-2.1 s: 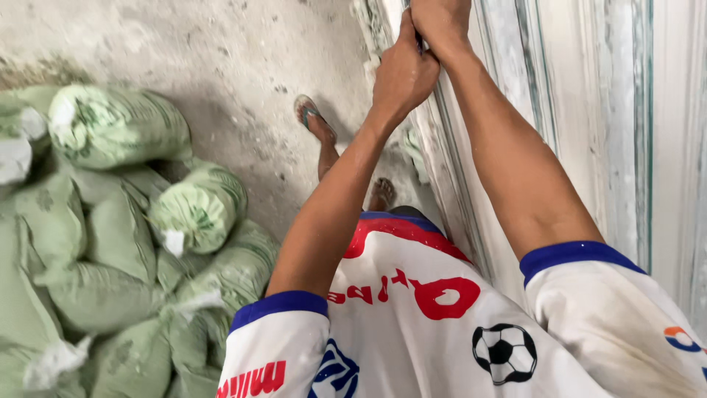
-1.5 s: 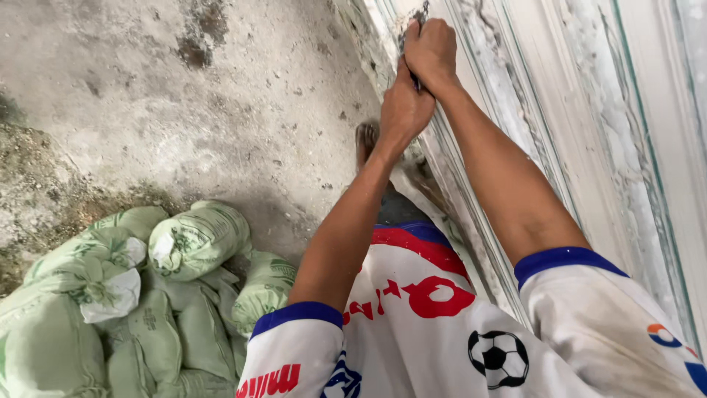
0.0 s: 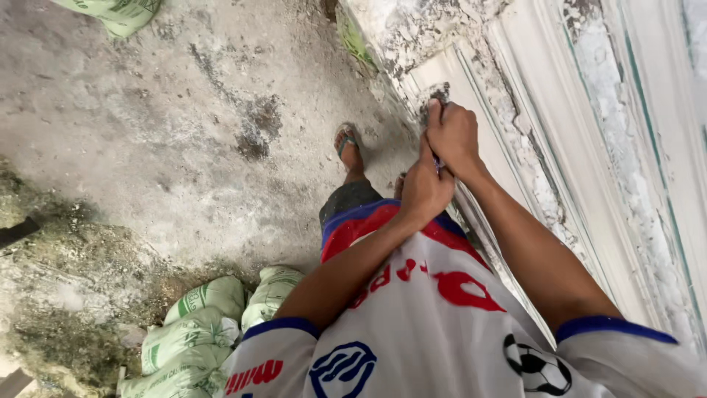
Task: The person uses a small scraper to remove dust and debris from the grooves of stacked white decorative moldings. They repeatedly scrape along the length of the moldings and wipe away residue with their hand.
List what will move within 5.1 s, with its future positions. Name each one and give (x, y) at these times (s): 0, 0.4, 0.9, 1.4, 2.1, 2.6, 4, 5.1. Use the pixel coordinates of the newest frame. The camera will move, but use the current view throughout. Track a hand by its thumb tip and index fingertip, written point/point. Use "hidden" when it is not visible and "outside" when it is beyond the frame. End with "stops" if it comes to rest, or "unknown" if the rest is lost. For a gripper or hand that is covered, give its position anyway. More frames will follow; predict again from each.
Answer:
small metal scraper with purple handle: (437, 124) (429, 144) (424, 98) (444, 40) (486, 25) (504, 1) (506, 5) (530, 1)
left hand: (448, 160)/(424, 122) (443, 191)/(430, 143) (439, 101)/(426, 99) (455, 44)/(477, 19) (457, 52)/(472, 28) (475, 12)/(491, 4) (483, 14)/(499, 3) outside
right hand: (425, 95)/(432, 122) (427, 138)/(431, 147) (548, 167)/(570, 114) outside outside/(547, 17) (563, 1)/outside (556, 6)/(548, 23) (548, 11)/(542, 25)

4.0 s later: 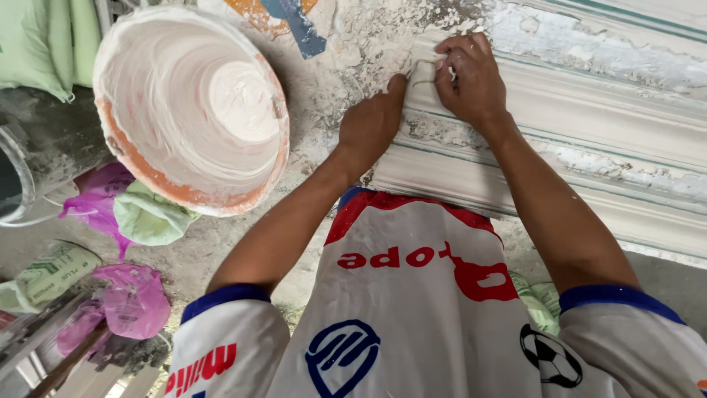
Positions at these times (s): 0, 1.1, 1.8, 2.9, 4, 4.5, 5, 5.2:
small metal scraper with purple handle: (402, 84) (419, 63) (534, 108) (518, 78) (557, 85) (630, 108) outside outside
left hand: (390, 109)/(396, 86) (400, 78)/(403, 63) (547, 108)/(517, 90) (480, 84)/(489, 69) (542, 101)/(555, 76) (641, 114)/(646, 98) outside outside
right hand: (441, 59)/(448, 70) (439, 65)/(445, 73) (541, 156)/(548, 96) (542, 88)/(519, 64) (650, 169)/(673, 136) outside outside outside

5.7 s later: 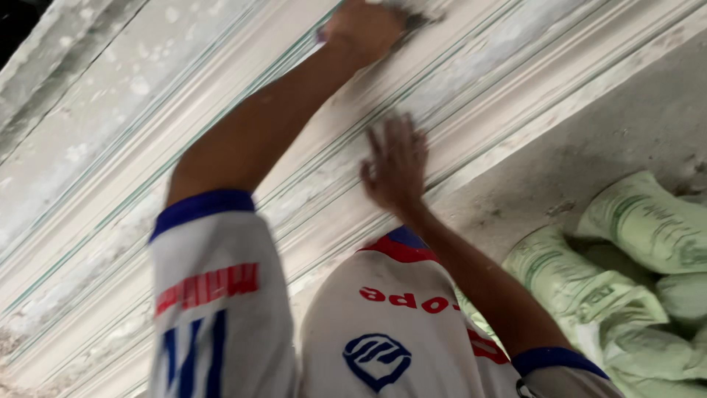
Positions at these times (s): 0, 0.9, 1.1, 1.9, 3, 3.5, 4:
small metal scraper with purple handle: (393, 22) outside outside hidden outside outside outside
left hand: (364, 45)/(368, 39) outside outside outside outside outside outside
right hand: (365, 158)/(368, 124) outside outside outside outside outside outside

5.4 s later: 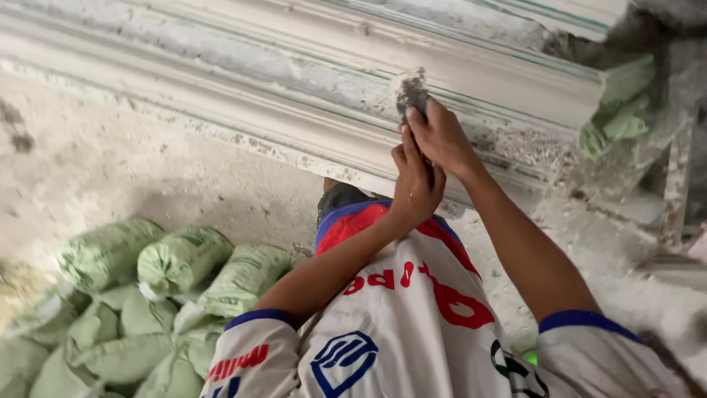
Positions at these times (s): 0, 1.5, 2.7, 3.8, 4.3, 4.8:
small metal scraper with purple handle: (416, 116) (399, 80) outside outside outside outside
left hand: (438, 166)/(410, 123) (453, 118)/(430, 108) (167, 22)/(155, 14) (135, 3)/(154, 5) (139, 5)/(154, 5) outside
right hand: (407, 109)/(423, 124) (376, 68)/(406, 82) outside/(148, 3) outside outside outside

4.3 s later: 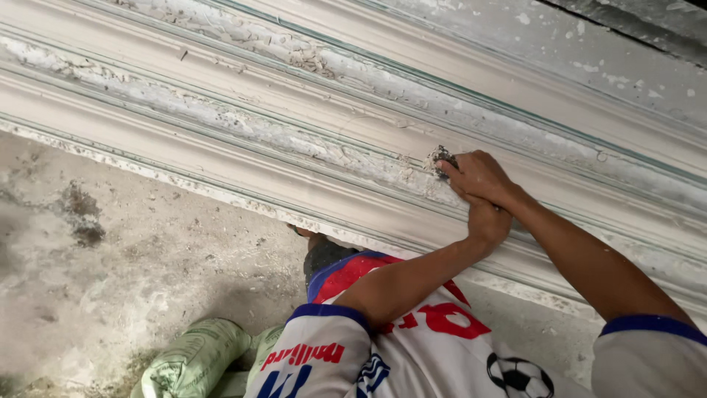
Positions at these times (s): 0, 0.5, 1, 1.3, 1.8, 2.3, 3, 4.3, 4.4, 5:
small metal scraper with purple handle: (451, 168) (401, 157) (265, 110) (163, 75) (163, 78) (40, 33) outside outside outside outside
left hand: (517, 205)/(495, 193) (458, 190)/(433, 177) (322, 138)/(299, 127) (217, 104)/(200, 96) (177, 97)/(161, 88) (48, 50)/(33, 45) outside outside outside outside
right hand: (438, 162)/(467, 182) (383, 153)/(407, 167) (251, 105)/(279, 117) (157, 74)/(191, 90) (160, 78)/(199, 96) (49, 37)/(86, 56) outside outside outside outside

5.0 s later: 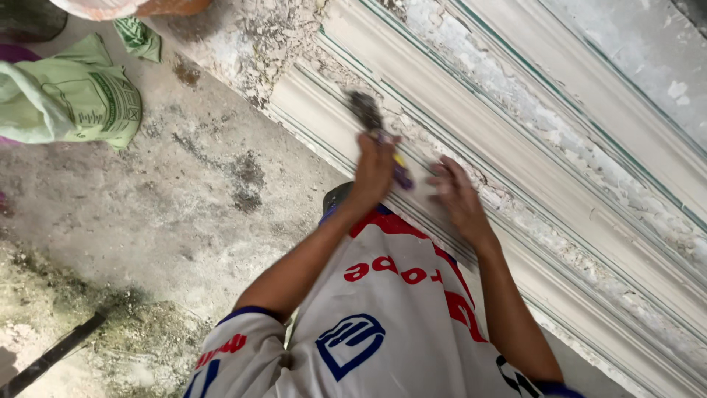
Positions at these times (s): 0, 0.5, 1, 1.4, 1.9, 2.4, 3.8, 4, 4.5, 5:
small metal scraper with purple handle: (378, 135) (441, 173) (356, 97) (409, 140) (380, 103) (394, 125) hidden (603, 280) outside outside
left hand: (388, 132)/(383, 133) (419, 173)/(433, 155) (349, 106)/(349, 107) (390, 134)/(393, 138) (352, 107)/(349, 84) (386, 129)/(393, 118) (615, 299)/(601, 290) (611, 291)/(600, 280) outside outside
right hand: (443, 181)/(444, 161) (452, 195)/(444, 171) (382, 117)/(371, 104) (416, 152)/(409, 135) (375, 128)/(382, 108) (419, 173)/(435, 156) unknown

